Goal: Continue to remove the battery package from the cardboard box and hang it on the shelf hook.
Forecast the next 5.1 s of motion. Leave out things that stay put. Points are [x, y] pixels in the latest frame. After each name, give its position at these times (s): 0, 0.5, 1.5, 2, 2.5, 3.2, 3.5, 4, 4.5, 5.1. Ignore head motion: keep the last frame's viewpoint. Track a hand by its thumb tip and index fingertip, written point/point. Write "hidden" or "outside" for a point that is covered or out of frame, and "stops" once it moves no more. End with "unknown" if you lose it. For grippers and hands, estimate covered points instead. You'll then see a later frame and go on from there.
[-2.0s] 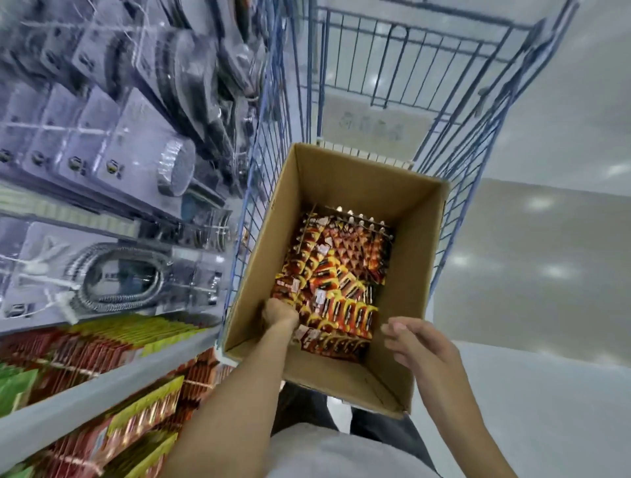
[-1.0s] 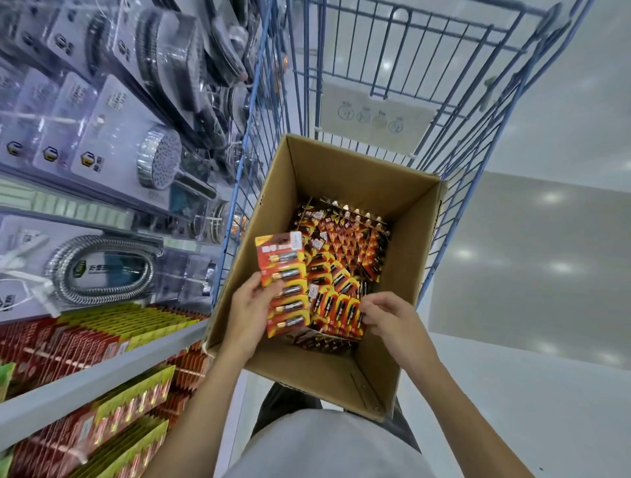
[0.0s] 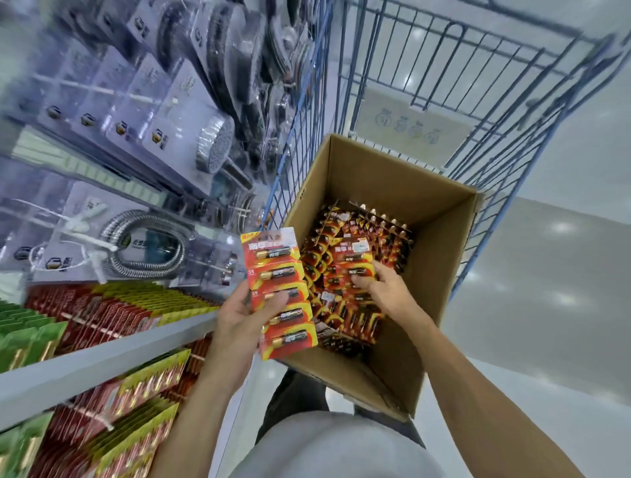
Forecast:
red and yellow battery pack: [280, 293] outside hidden hidden hidden hidden hidden hidden hidden hidden
red and yellow battery pack: [353, 274] [365, 362] hidden hidden hidden hidden hidden hidden hidden hidden
left hand: [284, 298]/[279, 276] [220, 460]/[193, 416] unknown
right hand: [356, 274]/[356, 265] [384, 318]/[334, 299] unknown

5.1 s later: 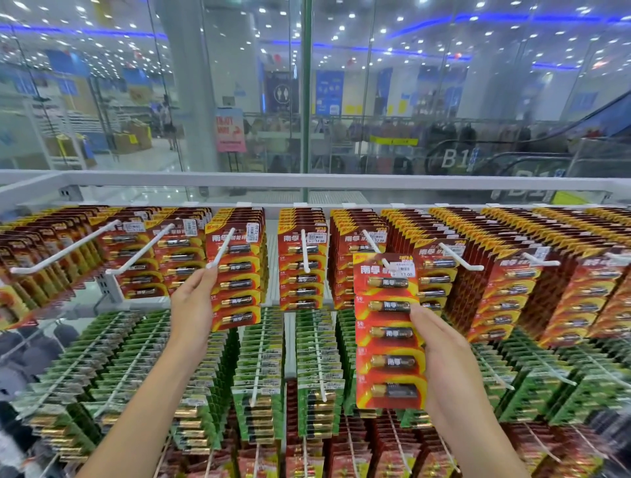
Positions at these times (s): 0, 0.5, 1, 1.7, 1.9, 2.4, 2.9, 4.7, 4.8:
red and yellow battery pack: [234, 276] [233, 270] [238, 259] stops
red and yellow battery pack: [389, 331] [361, 280] [358, 273] stops
left hand: [214, 266]/[225, 263] [212, 270]/[216, 264] [298, 396]/[309, 388] outside outside outside outside unknown
right hand: [411, 304]/[389, 303] [383, 267]/[373, 269] [432, 380]/[425, 368] outside outside outside outside outside outside

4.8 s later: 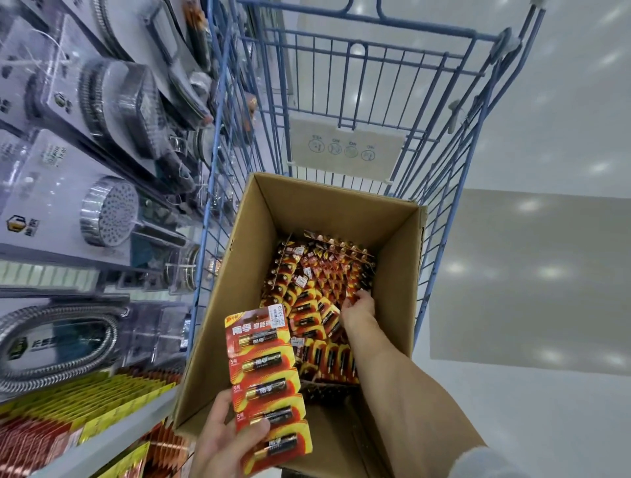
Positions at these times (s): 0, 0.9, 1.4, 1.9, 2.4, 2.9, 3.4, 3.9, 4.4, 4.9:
red and yellow battery pack: [267, 387] outside hidden hidden hidden hidden hidden hidden hidden hidden
red and yellow battery pack: [355, 283] [345, 447] outside hidden hidden hidden hidden hidden hidden hidden
left hand: outside/[270, 391] outside/[140, 454] unknown
right hand: [358, 297]/[356, 302] outside/[348, 390] unknown

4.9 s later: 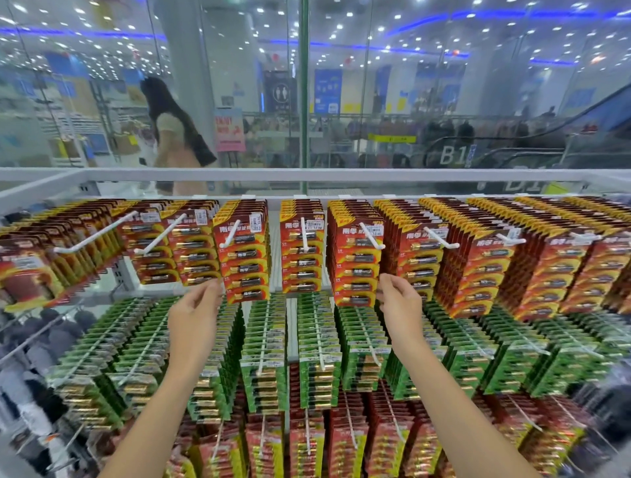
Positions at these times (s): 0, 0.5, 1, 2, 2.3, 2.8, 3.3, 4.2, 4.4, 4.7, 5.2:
left hand: [218, 284]/[224, 281] [353, 426]/[363, 423] unknown
right hand: [384, 276]/[378, 275] [514, 449]/[504, 445] outside outside outside outside outside outside outside outside outside

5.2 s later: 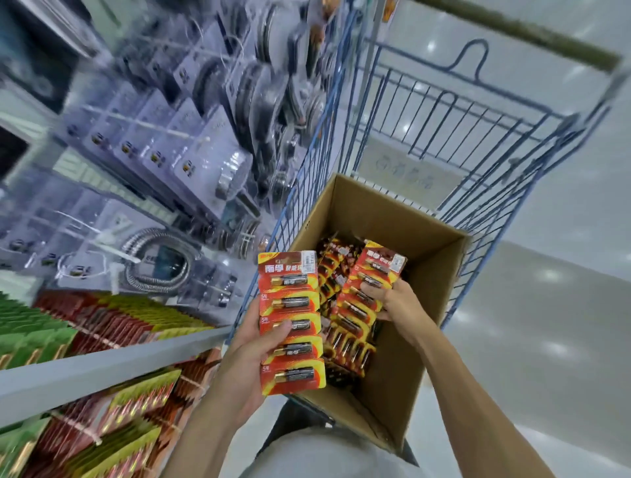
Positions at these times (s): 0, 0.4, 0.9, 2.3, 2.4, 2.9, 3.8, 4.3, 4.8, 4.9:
red and yellow battery pack: [291, 322] [254, 386] outside hidden hidden hidden hidden hidden hidden hidden
red and yellow battery pack: [367, 290] [396, 391] hidden hidden hidden hidden hidden hidden hidden hidden
left hand: [292, 325]/[285, 291] [218, 377]/[237, 344] unknown
right hand: [362, 285]/[365, 275] [401, 331]/[381, 289] outside unknown

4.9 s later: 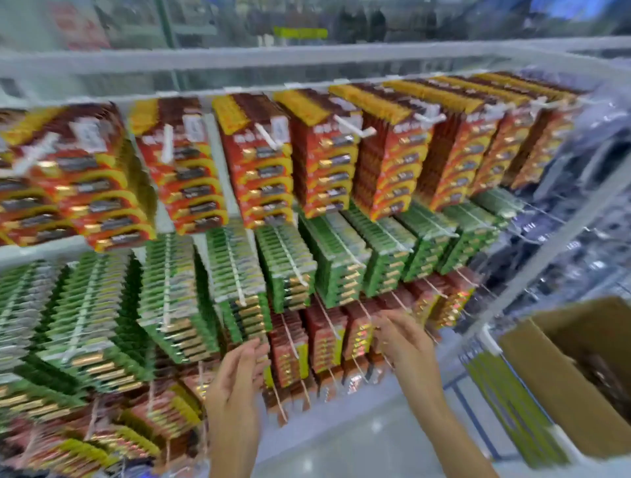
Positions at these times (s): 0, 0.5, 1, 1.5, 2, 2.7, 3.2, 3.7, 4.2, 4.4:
red and yellow battery pack: hidden hidden [541, 358] [541, 358] [541, 358] [547, 359] [563, 349] [557, 366] [586, 348] [588, 337]
left hand: [249, 346]/[261, 338] [405, 376]/[407, 385] [569, 399]/[583, 407] [614, 360]/[622, 370] [594, 317]/[603, 323] [542, 344]/[540, 352] [581, 356]/[569, 358] [571, 365]/[555, 365] [606, 351]/[584, 351] [617, 345]/[591, 344]
right hand: [378, 321]/[376, 317] [532, 438]/[531, 436] outside outside outside outside outside outside outside [609, 366]/[601, 370]

